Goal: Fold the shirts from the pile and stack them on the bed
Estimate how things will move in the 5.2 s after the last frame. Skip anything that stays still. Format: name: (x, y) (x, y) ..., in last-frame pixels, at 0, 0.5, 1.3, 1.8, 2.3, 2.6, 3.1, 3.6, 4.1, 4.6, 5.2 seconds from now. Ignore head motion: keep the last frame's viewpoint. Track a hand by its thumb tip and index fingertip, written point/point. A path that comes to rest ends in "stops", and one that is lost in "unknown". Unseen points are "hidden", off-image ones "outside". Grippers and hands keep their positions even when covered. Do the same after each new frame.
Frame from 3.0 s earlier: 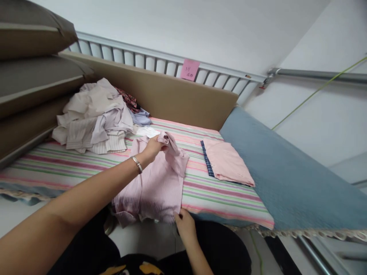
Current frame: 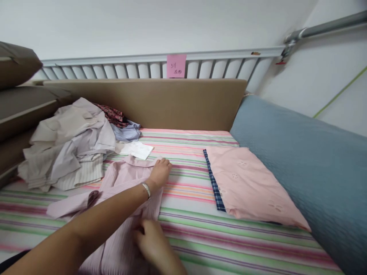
light pink striped button shirt: (123, 214) (126, 221) (107, 235) (106, 235) (77, 257) (68, 271) outside outside (59, 274) (74, 252) (95, 233)
left hand: (168, 170)/(170, 169) (129, 183)/(133, 175) (39, 200)/(48, 197) (29, 222)/(40, 217) (28, 230)/(46, 220) (16, 236)/(39, 225) (28, 238)/(40, 240) (24, 236)/(48, 231) (23, 226)/(38, 224) (33, 241)/(38, 244) outside

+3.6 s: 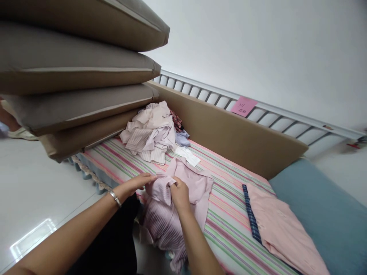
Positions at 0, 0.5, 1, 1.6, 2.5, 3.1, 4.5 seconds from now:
light pink striped button shirt: (173, 210) (173, 208) (184, 201) (183, 198) (183, 210) (181, 200) (178, 203)
left hand: (158, 178)/(156, 181) (157, 172)/(156, 174) (161, 183)/(158, 185) (185, 235)/(189, 233) (183, 232)/(187, 234) (195, 246)/(194, 237) (180, 246)/(177, 244)
right hand: (170, 181)/(165, 180) (173, 181)/(167, 184) (167, 193)/(165, 187) (207, 212)/(194, 211) (203, 233)/(200, 215) (197, 191)/(197, 192) (185, 273)/(188, 257)

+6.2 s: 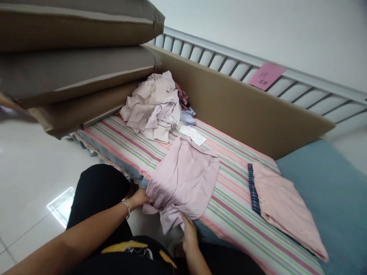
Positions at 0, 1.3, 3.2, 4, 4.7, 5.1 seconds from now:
light pink striped button shirt: (183, 182) (191, 174) (185, 179) (190, 179) (188, 180) (187, 180)
left hand: (154, 202)/(153, 198) (174, 147)/(177, 150) (170, 157)/(165, 156) (210, 158)/(208, 157) (219, 162)/(219, 159) (205, 170)/(207, 171)
right hand: (181, 213)/(180, 212) (223, 177)/(216, 176) unknown

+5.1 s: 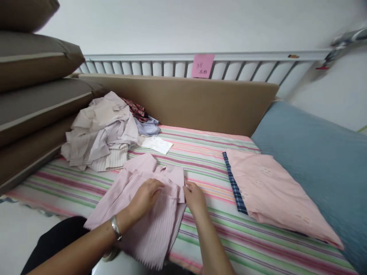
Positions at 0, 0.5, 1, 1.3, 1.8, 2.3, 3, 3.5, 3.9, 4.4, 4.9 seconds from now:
light pink striped button shirt: (143, 212) (145, 209) (142, 200) (140, 200) (136, 200) (136, 200) (138, 196) (130, 201) (131, 199) (126, 200) (118, 199)
left hand: (161, 189)/(165, 188) (135, 178)/(138, 173) (123, 184)/(125, 186) (128, 176)/(126, 174) (136, 182)/(139, 184) (137, 188)/(139, 190) (131, 174)/(132, 174) (136, 199)/(139, 198) (137, 203)/(139, 203) (134, 206)/(139, 203) (127, 203)/(131, 200)
right hand: (184, 186)/(182, 182) (172, 189)/(171, 186) (149, 160)/(150, 156) (145, 158)/(147, 153) (149, 163)/(146, 165) (152, 166)/(155, 167) (137, 156)/(138, 152) (137, 164)/(140, 164) (126, 172)/(130, 166) (127, 174)/(124, 174) (121, 190)/(118, 194)

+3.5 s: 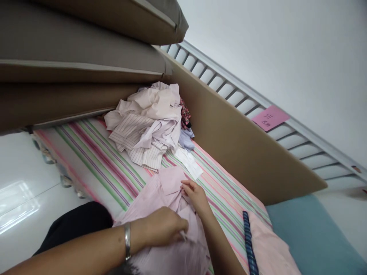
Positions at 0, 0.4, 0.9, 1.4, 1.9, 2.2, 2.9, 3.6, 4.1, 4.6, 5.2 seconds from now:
light pink striped button shirt: (166, 225) (165, 221) (163, 221) (163, 221) (167, 222) (166, 221) (167, 223) (171, 247) (172, 233) stops
left hand: (181, 233)/(183, 233) (179, 238)/(182, 239) (182, 246)/(187, 244) (186, 245)/(189, 242) (184, 244)/(186, 237) (186, 246)/(189, 239) (184, 208)/(183, 207) (176, 196)/(174, 196) (175, 173)/(173, 170) (162, 182)/(156, 175) (166, 178)/(162, 181)
right hand: (182, 184)/(180, 181) (160, 178)/(164, 173) (165, 185)/(159, 181) (161, 206)/(157, 209) (186, 187)/(183, 175) (184, 189)/(187, 189) (178, 174)/(178, 170) (206, 256)/(207, 264) (216, 213)/(215, 213) (211, 244)/(206, 244) (207, 233)/(206, 232)

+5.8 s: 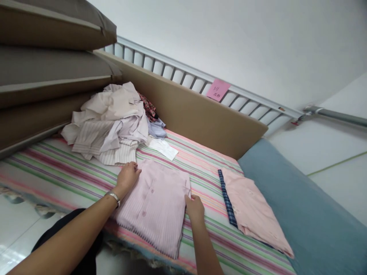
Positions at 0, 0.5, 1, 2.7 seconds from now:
light pink striped button shirt: (155, 206) (149, 202) (153, 204) (252, 202)
left hand: (141, 168)/(137, 165) (146, 171)/(141, 170) (149, 171)/(144, 170) (242, 178)/(235, 173)
right hand: (185, 193)/(186, 196) (178, 189)/(179, 188) (181, 187)/(181, 183) unknown

